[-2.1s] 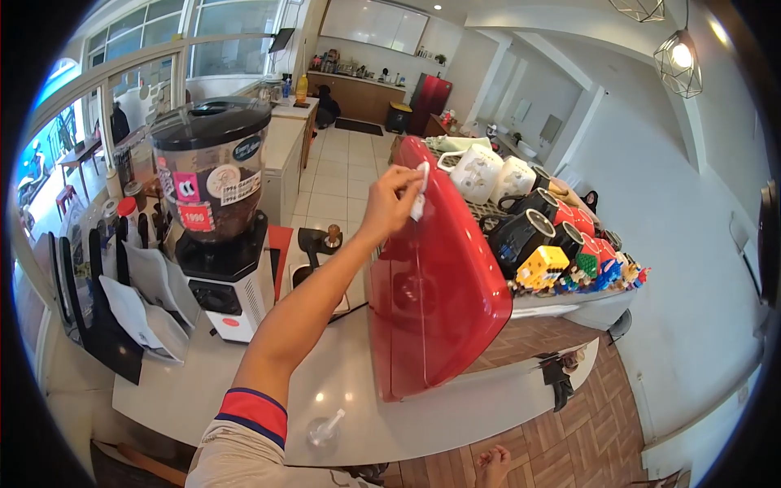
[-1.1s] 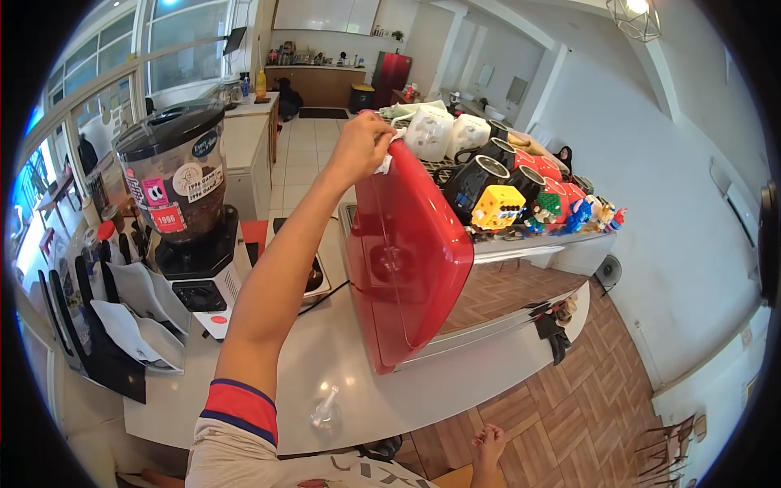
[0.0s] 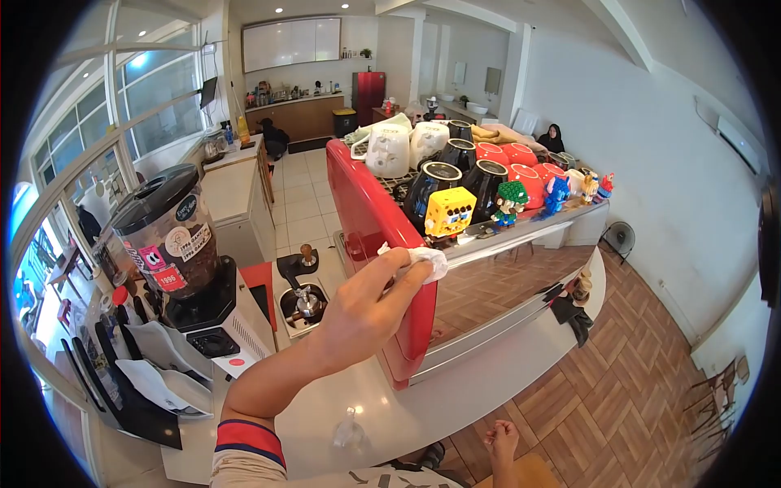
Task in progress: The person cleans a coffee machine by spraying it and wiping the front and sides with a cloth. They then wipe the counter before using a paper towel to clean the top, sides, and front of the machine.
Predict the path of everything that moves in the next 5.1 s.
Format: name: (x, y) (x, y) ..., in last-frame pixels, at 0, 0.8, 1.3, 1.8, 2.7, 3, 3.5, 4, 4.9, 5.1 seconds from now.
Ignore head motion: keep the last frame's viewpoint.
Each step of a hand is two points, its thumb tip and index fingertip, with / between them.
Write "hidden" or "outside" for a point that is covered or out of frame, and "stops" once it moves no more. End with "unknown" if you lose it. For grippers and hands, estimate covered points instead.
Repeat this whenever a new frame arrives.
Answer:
crumpled white paper towel: (425, 262) (322, 153) (343, 225) (346, 234) (368, 329) (365, 368) (446, 429) (399, 396) (397, 406) (425, 414)
clear spray bottle with white trigger: (349, 431) (349, 431) (349, 431) (349, 431) (349, 431) (349, 431) (349, 431) (349, 431) (343, 432) (329, 436)
left hand: (408, 281)/(425, 268) (318, 148)/(318, 143) (337, 223)/(337, 219) (345, 232)/(344, 229) (366, 326)/(365, 325) (366, 365)/(364, 361) (375, 478)/(398, 465) (318, 435)/(319, 421) (355, 429)/(349, 420) (337, 432)/(332, 424)
right hand: (498, 424)/(496, 422) (510, 432)/(509, 431) (495, 410)/(495, 407) (477, 420)/(478, 417) (485, 431)/(483, 432) (454, 421)/(452, 416) (448, 424)/(437, 425) (405, 397)/(408, 392) (397, 416)/(396, 404) (351, 425)/(345, 413)

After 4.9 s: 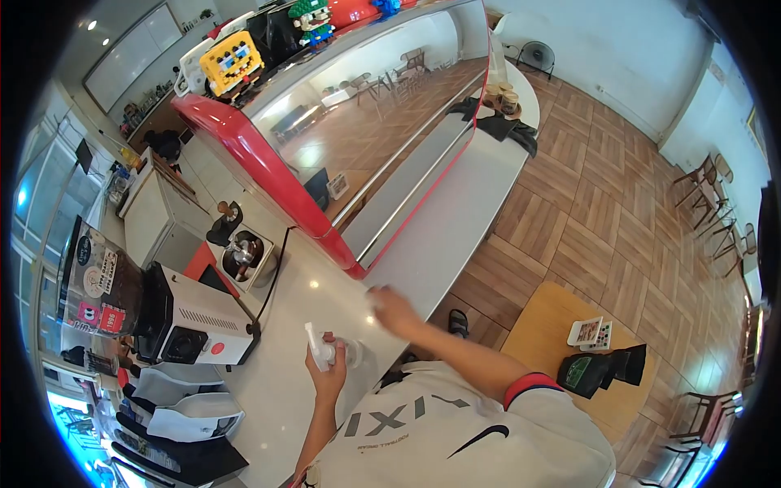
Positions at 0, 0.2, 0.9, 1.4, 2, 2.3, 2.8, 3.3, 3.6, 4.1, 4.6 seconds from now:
crumpled white paper towel: (371, 296) (402, 290) (509, 265) (570, 248) (521, 152) (497, 47) (483, 19) outside outside outside (398, 21)
clear spray bottle with white trigger: (334, 353) (322, 365) (292, 365) (310, 373) (435, 275) (474, 249) (489, 214) (514, 189) (507, 182) (507, 207) (517, 174)
left hand: (342, 344)/(332, 337) (326, 357)/(318, 351) (288, 358)/(283, 356) (301, 359)/(291, 353) (437, 263)/(426, 256) (472, 236)/(460, 231) (484, 197)/(476, 198) (506, 175)/(499, 179) (502, 169)/(494, 172) (509, 190)/(504, 196) (507, 164)/(502, 166)
right hand: (377, 308)/(369, 295) (343, 341)/(331, 332) (360, 358)/(347, 351) (575, 243)/(574, 237) (519, 148)/(518, 142) (498, 48)/(496, 40) (488, 27)/(484, 18) outside outside outside (404, 24)/(396, 17)

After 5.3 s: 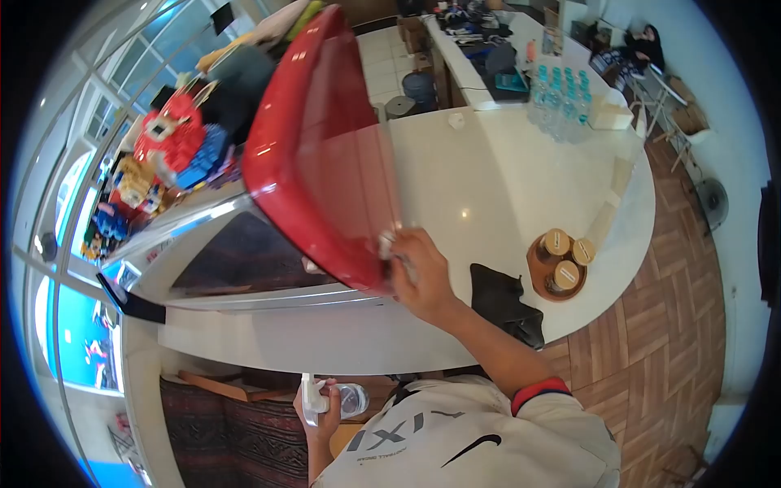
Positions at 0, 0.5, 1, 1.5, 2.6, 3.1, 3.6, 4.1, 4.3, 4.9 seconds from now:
crumpled white paper towel: (388, 244) (405, 224) (449, 232) (420, 301) (278, 369) (408, 301) (372, 307) (320, 312) (257, 314) (217, 320)
clear spray bottle with white trigger: (334, 400) (324, 412) (315, 418) (290, 380) (256, 371) (260, 366) (249, 359) (196, 349) (190, 344) (187, 335)
left hand: (334, 388)/(324, 382) (323, 402)/(310, 396) (315, 408)/(306, 405) (297, 372)/(295, 366) (263, 373)/(266, 369) (260, 361)/(264, 354) (246, 353)/(248, 344) (196, 346)/(199, 341) (189, 338)/(190, 334) (190, 331)/(190, 329)
right hand: (395, 258)/(392, 246) (408, 223)/(408, 210) (449, 235)/(452, 221) (422, 303)/(424, 291) (279, 370)/(287, 353) (403, 304)/(412, 301) (367, 306)/(377, 306) (315, 308)/(325, 309) (264, 309)/(273, 312) (216, 322)/(219, 317)

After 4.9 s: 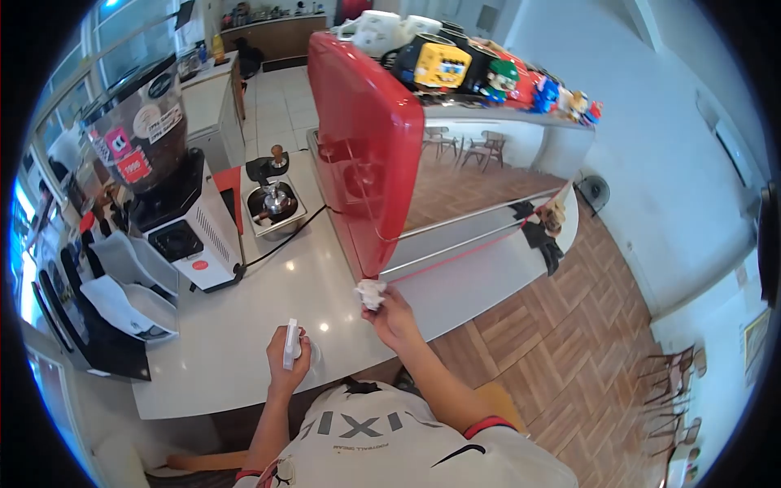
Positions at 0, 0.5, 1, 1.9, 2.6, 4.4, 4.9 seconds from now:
crumpled white paper towel: (371, 293) (350, 312) (330, 312) (394, 337) hidden (400, 321) (480, 345)
clear spray bottle with white trigger: (294, 348) (303, 343) (304, 344) (308, 366) (271, 453) (279, 390) (334, 359)
left hand: (303, 338)/(301, 333) (306, 330)/(306, 327) (304, 332)/(301, 325) (303, 353)/(302, 354) (271, 446)/(268, 443) (281, 381)/(283, 378) (336, 349)/(339, 346)
right hand: (374, 295)/(370, 289) (353, 314)/(355, 303) (340, 316)/(339, 302) (386, 330)/(383, 332) (240, 306)/(239, 301) (399, 313)/(391, 316) (488, 327)/(484, 339)

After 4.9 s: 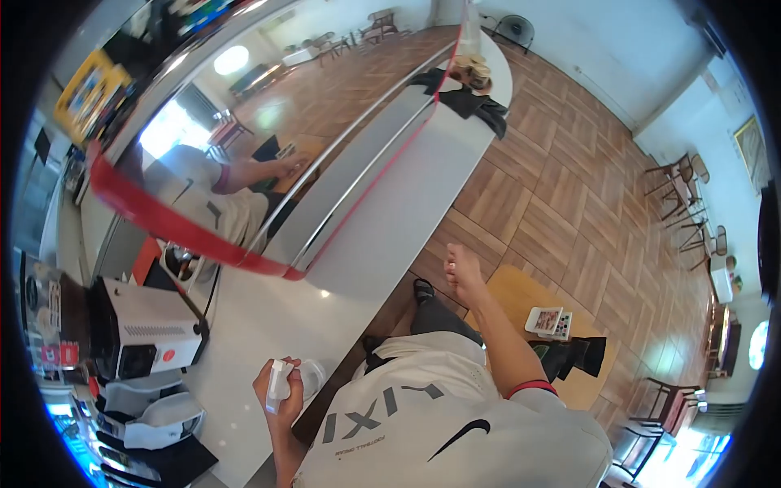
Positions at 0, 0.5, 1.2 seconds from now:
crumpled white paper towel: (450, 267) (461, 227) (471, 182)
clear spray bottle with white trigger: (297, 382) (374, 305) (418, 267)
left hand: (293, 371)/(294, 366) (367, 298)/(366, 293) (408, 259)/(405, 258)
right hand: (449, 242)/(451, 259) (438, 197)/(436, 180) (467, 155)/(467, 167)

